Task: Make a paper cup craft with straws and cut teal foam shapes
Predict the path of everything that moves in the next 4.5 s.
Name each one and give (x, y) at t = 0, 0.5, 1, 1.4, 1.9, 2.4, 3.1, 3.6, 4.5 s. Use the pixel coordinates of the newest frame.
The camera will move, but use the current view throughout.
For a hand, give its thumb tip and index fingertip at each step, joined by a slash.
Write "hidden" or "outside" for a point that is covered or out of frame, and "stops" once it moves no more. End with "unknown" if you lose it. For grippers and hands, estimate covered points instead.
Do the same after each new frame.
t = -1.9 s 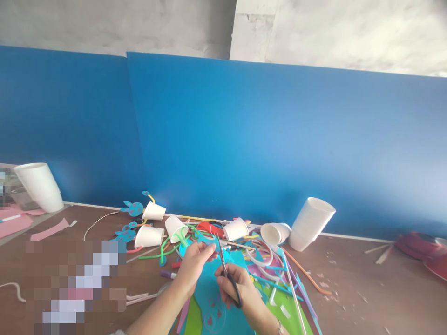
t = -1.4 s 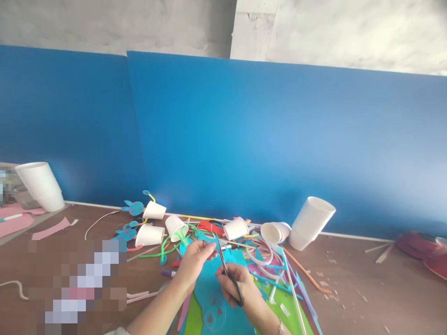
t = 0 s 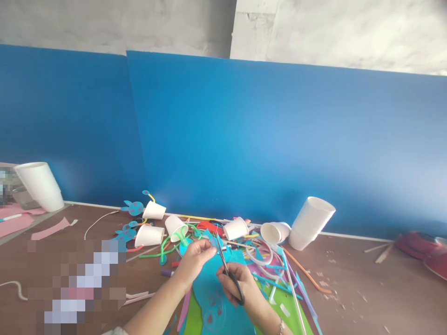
black-handled scissors: (228, 272) (228, 271) (228, 272) (228, 272) (228, 272) (227, 273) (227, 273) (227, 274) (243, 259)
small teal foam oval cutout: (212, 241) (213, 241) (212, 239) (212, 239) (213, 240) (212, 242) (213, 242) (213, 245) (223, 256)
left hand: (219, 247)/(212, 255) (219, 247)/(211, 258) (218, 247)/(211, 257) (217, 249)/(209, 258) (217, 250)/(210, 259) (217, 254)/(209, 261) (217, 251)/(211, 259) (217, 256)/(211, 261) (222, 265)/(218, 267)
right hand: (215, 274)/(218, 279) (214, 274)/(217, 275) (215, 273)/(218, 279) (216, 275)/(218, 278) (216, 278)/(219, 281) (216, 278)/(219, 281) (215, 278)/(219, 281) (215, 281)/(220, 284) (229, 258)/(233, 250)

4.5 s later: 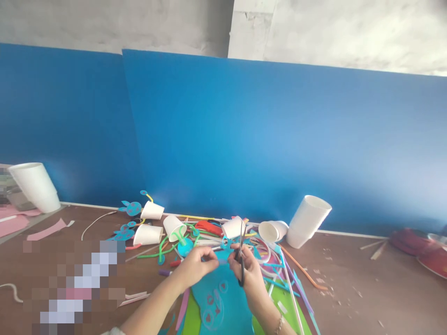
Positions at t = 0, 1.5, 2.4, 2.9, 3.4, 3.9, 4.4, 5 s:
black-handled scissors: (241, 258) (224, 270) (224, 270) (231, 264) (239, 276) (240, 278) (239, 276) (247, 281)
small teal foam oval cutout: (221, 255) (216, 247) (214, 245) (211, 245) (213, 292) hidden hidden hidden
left hand: (220, 264)/(216, 266) (219, 250)/(213, 257) (218, 250)/(213, 258) (216, 250)/(210, 257) (212, 296)/(211, 301) (211, 296)/(220, 286) (211, 300)/(212, 298) (207, 285)/(214, 280)
right hand: (227, 257)/(231, 249) (212, 274)/(214, 271) (212, 273)/(216, 277) (218, 265)/(223, 262) (241, 277)/(241, 270) (239, 278)/(241, 267) (240, 283)/(239, 270) (244, 295)/(246, 265)

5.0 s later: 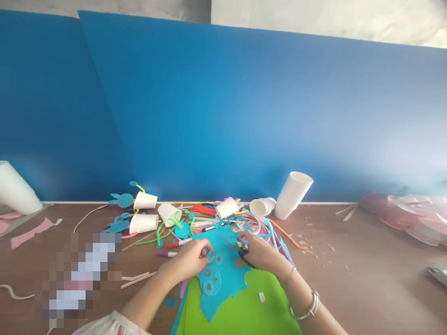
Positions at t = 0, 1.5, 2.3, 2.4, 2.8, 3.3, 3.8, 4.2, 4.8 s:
teal foam bunny face cutout: (211, 280) (214, 258) (217, 243) (216, 242) (212, 245) (213, 250) stops
thin white double-sided tape roll: (249, 224) (249, 224) (249, 224) (249, 225) (252, 226) (224, 231) (221, 234) stops
left hand: (205, 260)/(212, 255) (206, 262)/(207, 253) (216, 239)/(211, 244) (214, 237)/(210, 240) (205, 240)/(207, 237) (212, 241)/(221, 223) (209, 234)/(215, 225) (209, 236)/(216, 231) (208, 234)/(214, 229)
right hand: (239, 263)/(240, 239) (222, 265)/(218, 259) (252, 233)/(248, 231) (253, 230)/(249, 228) (255, 222)/(255, 228) (227, 237)/(225, 237) (225, 243)/(221, 245) (223, 247)/(220, 246) (226, 243)/(221, 245)

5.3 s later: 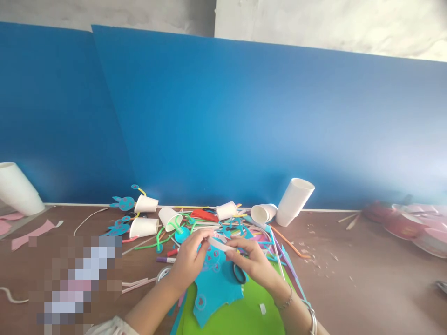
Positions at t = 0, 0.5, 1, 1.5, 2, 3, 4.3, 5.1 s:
white paper cup with pink and yellow straws: (226, 211) (226, 211) (226, 211) (226, 211) (226, 211) (226, 211) (227, 211) (228, 239)
thin white double-sided tape roll: (223, 243) (223, 243) (226, 236) (223, 242) (223, 242) (235, 238) (261, 240) hidden
left hand: (208, 240)/(215, 235) (211, 244)/(219, 240) (216, 247)/(220, 239) (219, 247)/(219, 253) (218, 245)/(218, 253) (200, 237)/(202, 240) (221, 215)/(218, 201) (218, 249)/(225, 231)
right hand: (226, 251)/(223, 254) (225, 253)/(223, 256) (224, 247)/(220, 253) (224, 248)/(217, 256) (226, 250)/(217, 256) (238, 237)/(240, 257) (237, 238)/(235, 243) (246, 225)/(245, 230)

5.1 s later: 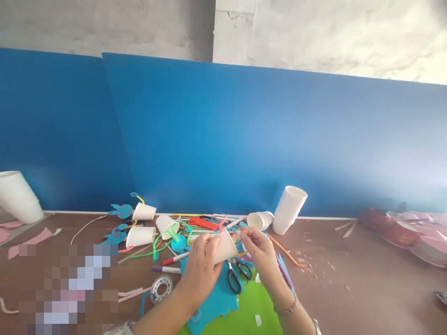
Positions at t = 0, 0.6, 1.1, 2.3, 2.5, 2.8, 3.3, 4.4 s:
white paper cup with pink and yellow straws: (223, 247) (227, 254) (226, 255) (226, 264) (223, 261) (224, 260) (223, 260) (218, 255)
left hand: (213, 258)/(220, 239) (214, 266)/(222, 249) (217, 265)/(221, 248) (234, 278)/(226, 252) (233, 272)/(224, 247) (234, 271)/(227, 247) (230, 269)/(222, 245) (224, 261)/(215, 242)
right hand: (241, 232)/(240, 238) (239, 236)/(237, 239) (239, 236)/(240, 227) (230, 246)/(233, 252) (232, 243)/(229, 241) (232, 244)/(231, 248) (231, 243)/(229, 246) (231, 243)/(229, 252)

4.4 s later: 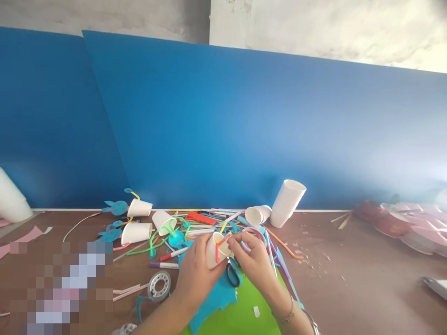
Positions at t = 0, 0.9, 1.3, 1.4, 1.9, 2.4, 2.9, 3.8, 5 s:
white paper cup with pink and yellow straws: (217, 251) (218, 251) (218, 252) (218, 252) (219, 263) (214, 261) (205, 251) (193, 238) (207, 256)
teal foam bunny face cutout: hidden hidden hidden hidden hidden hidden hidden (211, 248) (220, 223)
left hand: (222, 256)/(214, 238) (212, 255)/(217, 239) (216, 254)/(220, 239) (216, 256)/(221, 238) (229, 265)/(223, 244) (222, 261)/(219, 239) (215, 249)/(209, 233) (198, 227)/(195, 219) (214, 245)/(211, 230)
right hand: (230, 239)/(227, 247) (229, 238)/(230, 254) (230, 239)/(231, 252) (231, 240)/(231, 252) (235, 244)/(233, 252) (244, 226)/(240, 230) (210, 227)/(212, 234) (209, 261)/(208, 251) (221, 225)/(221, 216)

